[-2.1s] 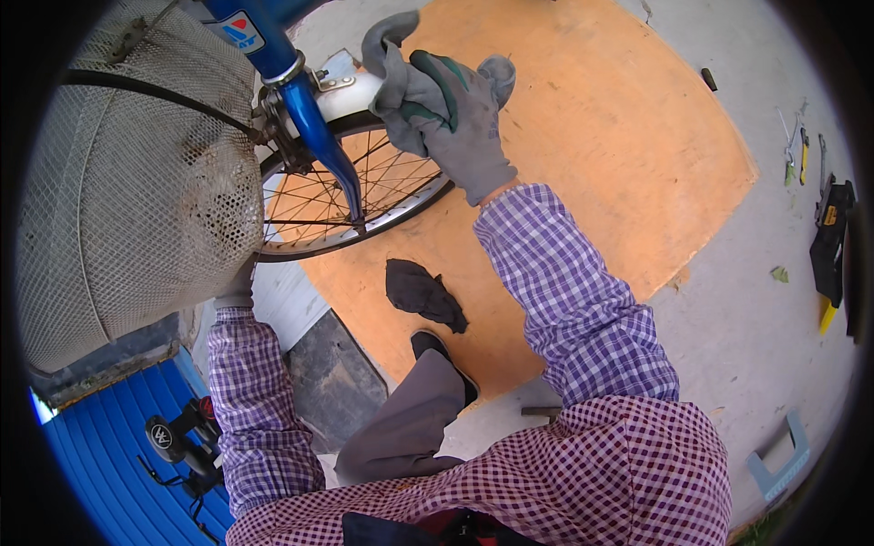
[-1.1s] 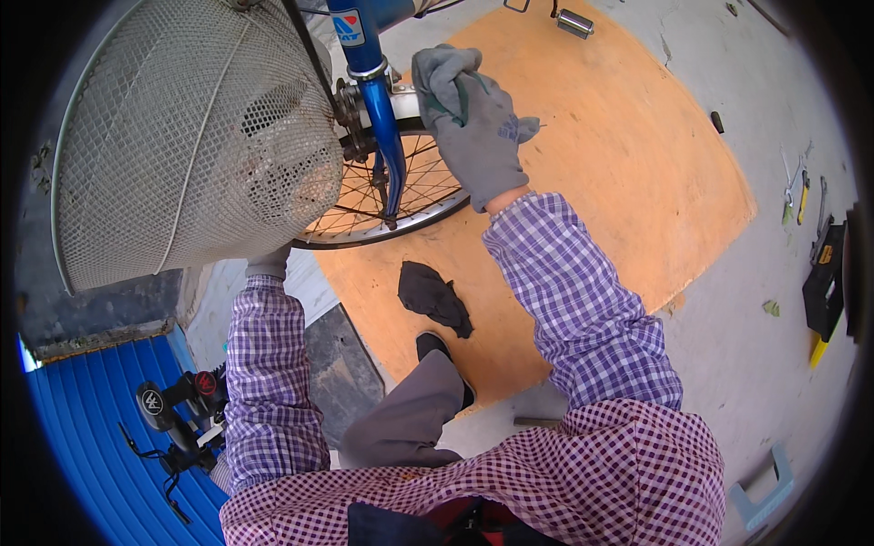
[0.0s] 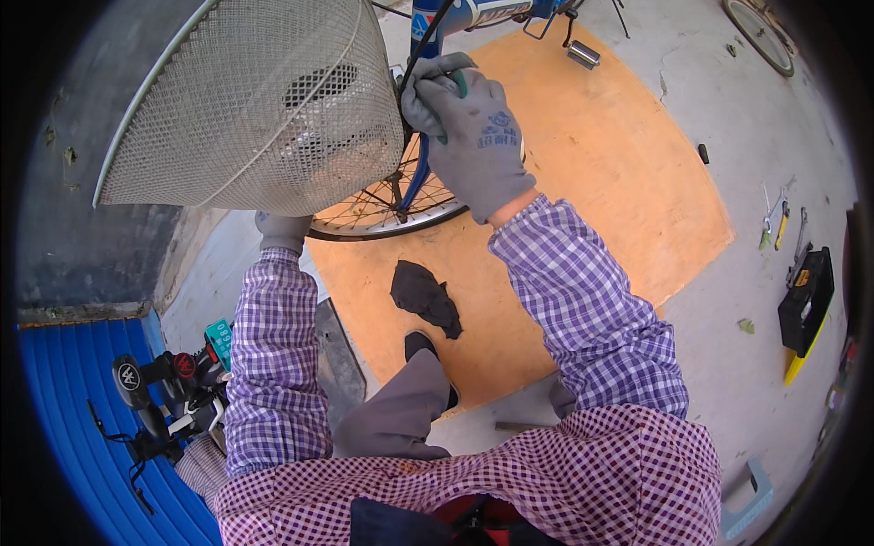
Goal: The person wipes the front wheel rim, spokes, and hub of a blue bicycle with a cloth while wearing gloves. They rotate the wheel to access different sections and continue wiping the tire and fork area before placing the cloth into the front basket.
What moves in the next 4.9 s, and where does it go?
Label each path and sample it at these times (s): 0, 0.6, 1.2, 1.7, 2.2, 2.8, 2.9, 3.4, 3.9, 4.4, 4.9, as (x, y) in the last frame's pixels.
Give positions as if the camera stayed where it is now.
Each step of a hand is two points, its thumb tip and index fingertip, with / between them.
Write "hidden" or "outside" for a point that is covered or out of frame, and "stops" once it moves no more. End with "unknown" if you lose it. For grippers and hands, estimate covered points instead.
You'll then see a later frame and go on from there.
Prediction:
gray cleaning cloth: (430, 89) (402, 216) (422, 194) (359, 195) (407, 190) (408, 430) (418, 526) outside outside outside outside
left hand: (306, 193)/(291, 173) (304, 208)/(293, 188) (308, 170)/(297, 150) (318, 161)/(304, 138) (317, 166)/(306, 150) (285, 361)/(268, 316) (379, 520)/(366, 476) outside outside outside outside
right hand: (439, 128)/(427, 95) (407, 227)/(405, 210) (422, 192)/(440, 175) (349, 173)/(373, 139) (410, 218)/(421, 190) (396, 442)/(411, 412) outside/(424, 523) outside outside outside outside

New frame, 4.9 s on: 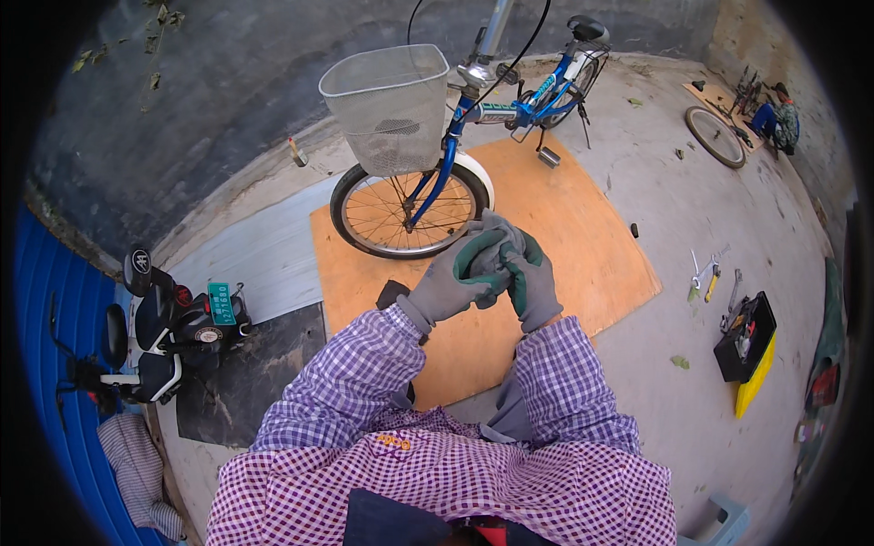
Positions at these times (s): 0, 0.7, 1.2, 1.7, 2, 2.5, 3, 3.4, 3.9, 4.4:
gray cleaning cloth: (492, 250) (471, 87) (481, 91) (483, 96) (481, 93) (493, 108) (476, 85) (466, 83) (491, 91) (480, 97)
left hand: (487, 278)/(491, 234) (407, 66)/(395, 67) (411, 76)/(393, 76) (407, 78)/(388, 77) (411, 80)/(391, 79) (409, 74)/(396, 76) (412, 78)/(393, 78) (411, 79)/(390, 78) (403, 78)/(389, 79) (413, 76)/(393, 75)
right hand: (509, 246)/(501, 227) (470, 84)/(483, 79) (477, 81)/(481, 73) (490, 87)/(488, 80) (476, 81)/(473, 77) (492, 101)/(498, 100) (481, 82)/(484, 79) (464, 71)/(478, 67) (488, 75)/(493, 73) (479, 79)/(476, 75)

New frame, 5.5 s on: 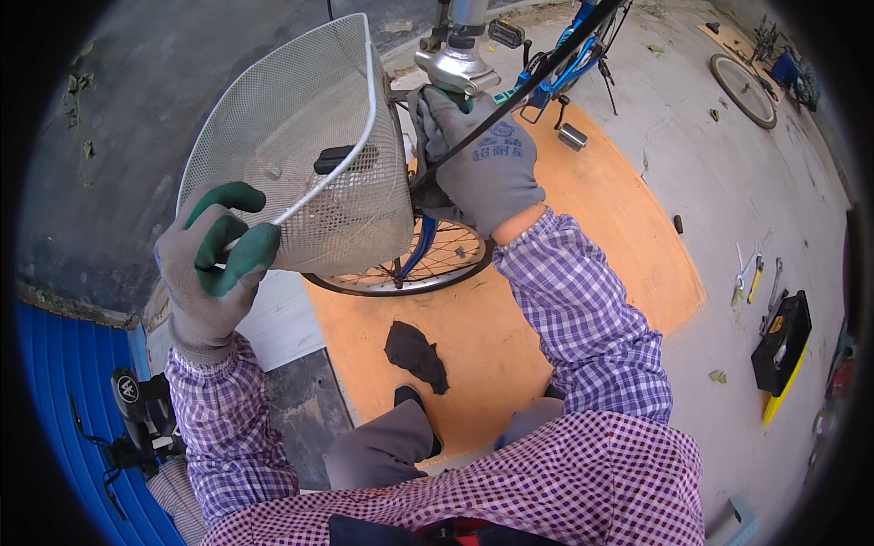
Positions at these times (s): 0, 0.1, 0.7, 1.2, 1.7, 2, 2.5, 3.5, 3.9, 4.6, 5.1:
gray cleaning cloth: (437, 153) (453, 165) (525, 158) (463, 173) (521, 117) (537, 118) (448, 208) (491, 448) outside outside (537, 471)
left hand: (280, 234)/(243, 246) (288, 233)/(248, 248) (291, 235)/(255, 247) (272, 252)/(246, 263) (283, 306)/(241, 293) (303, 322)/(250, 302) (279, 252)/(249, 245) (408, 479)/(395, 447) outside outside (514, 483)/(515, 458)
right hand: (449, 138)/(440, 95) (461, 143)/(450, 100) (528, 141)/(530, 121) (453, 200)/(473, 172) (493, 133)/(521, 101) (518, 119)/(534, 110) (451, 221)/(461, 198) (492, 467)/(493, 443) outside outside (590, 516)/(586, 517)

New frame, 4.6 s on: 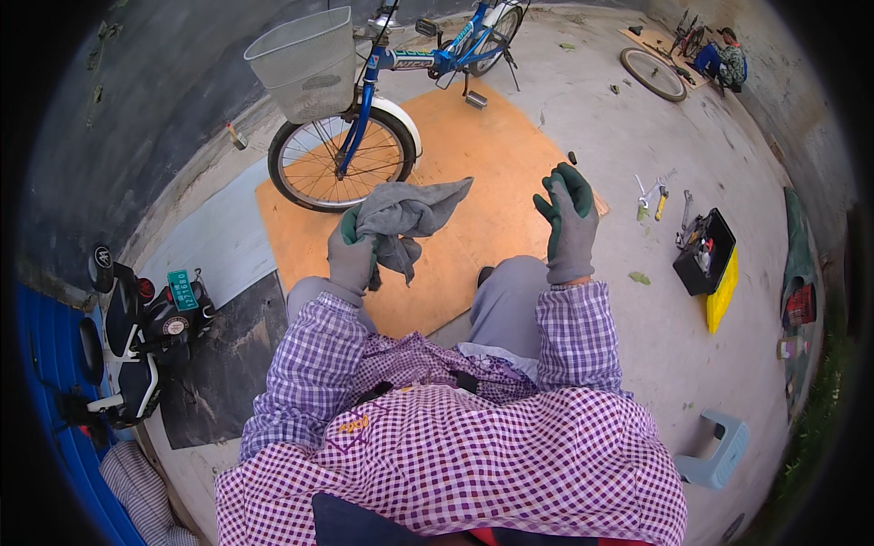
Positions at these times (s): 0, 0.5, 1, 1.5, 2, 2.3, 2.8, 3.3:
gray cleaning cloth: (403, 218) (425, 158) (467, 141) (549, 91) (639, 10) outside (600, 9) outside
small wooden folding stool: hidden hidden (476, 250) (553, 242) (718, 210) (708, 135) (721, 135) (726, 154)
left hand: (374, 231)/(371, 208) (409, 159)/(407, 143) (460, 142)/(461, 137) (537, 85)/(539, 84) outside/(621, 1) outside (594, 2)/(586, 5) outside
right hand: (555, 190)/(559, 174) (522, 326)/(522, 338) (523, 255)/(527, 271) (558, 237)/(560, 261) (716, 198)/(720, 229) (732, 129)/(740, 157) (734, 128)/(743, 148) (726, 143)/(738, 171)

